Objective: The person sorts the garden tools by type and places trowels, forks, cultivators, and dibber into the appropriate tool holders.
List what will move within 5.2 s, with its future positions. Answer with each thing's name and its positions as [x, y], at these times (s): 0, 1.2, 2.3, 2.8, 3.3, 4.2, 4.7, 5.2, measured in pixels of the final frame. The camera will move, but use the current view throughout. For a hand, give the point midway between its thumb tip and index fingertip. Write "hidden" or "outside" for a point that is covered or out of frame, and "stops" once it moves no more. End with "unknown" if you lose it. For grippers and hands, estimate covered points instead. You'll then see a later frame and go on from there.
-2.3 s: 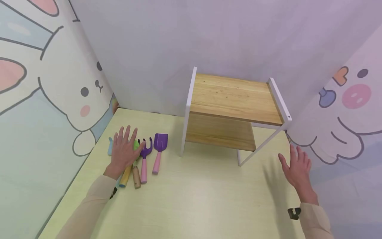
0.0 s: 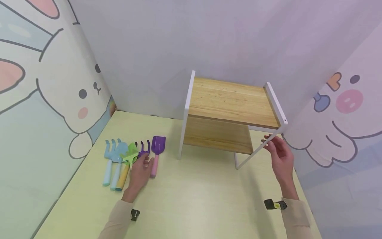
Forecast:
purple shovel with pink handle: [157, 155] [157, 155] [159, 154] [157, 152] [157, 151] [161, 149] [168, 148] [178, 145]
left hand: [149, 158] [155, 163] [156, 163] [154, 162] [155, 162] [158, 163] [163, 164] [172, 161]

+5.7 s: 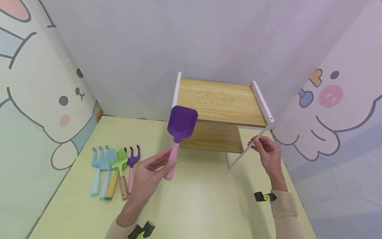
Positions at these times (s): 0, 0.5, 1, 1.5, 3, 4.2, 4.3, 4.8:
purple shovel with pink handle: [177, 141] [189, 133] [200, 124] [206, 116] [223, 103] [234, 100] [236, 100] [238, 99]
left hand: [172, 158] [183, 151] [195, 141] [203, 131] [225, 109] [241, 110] [241, 110] [245, 110]

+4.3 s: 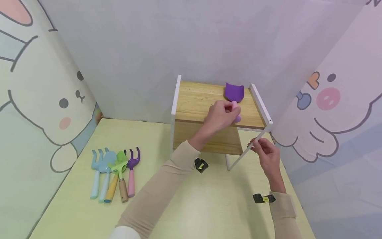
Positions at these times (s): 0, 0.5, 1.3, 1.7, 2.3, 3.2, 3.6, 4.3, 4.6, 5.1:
left hand: [240, 112] [244, 112] [245, 105] [239, 104] [222, 123] [195, 146] [188, 151] [174, 159] [168, 162] [162, 166]

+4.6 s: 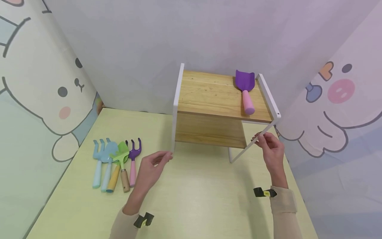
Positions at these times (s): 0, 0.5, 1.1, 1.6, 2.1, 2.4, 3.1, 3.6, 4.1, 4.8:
left hand: [170, 156] [163, 160] [153, 166] [142, 172] [125, 178] [121, 181] [120, 182] [121, 182] [123, 181] [128, 182]

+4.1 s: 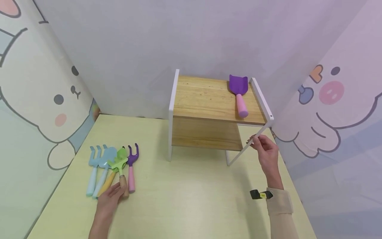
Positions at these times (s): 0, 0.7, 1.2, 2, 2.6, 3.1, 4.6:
green rake with wooden handle: [122, 175] [127, 174] [133, 174] [146, 173] [159, 173] [172, 171] [196, 154]
left hand: [120, 187] [126, 187] [131, 186] [144, 187] [156, 187] [169, 185] [194, 167]

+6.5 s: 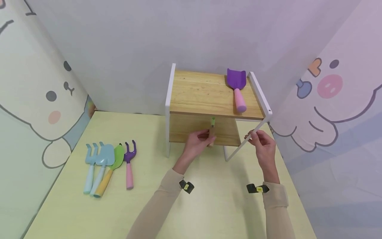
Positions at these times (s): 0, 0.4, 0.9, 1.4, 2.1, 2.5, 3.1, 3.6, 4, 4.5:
green rake with wooden handle: [213, 127] [216, 126] [220, 124] [221, 123] stops
left hand: [214, 135] [218, 133] [223, 132] [226, 134] [226, 132] [223, 133] [215, 138] [206, 143] [198, 146] [191, 151]

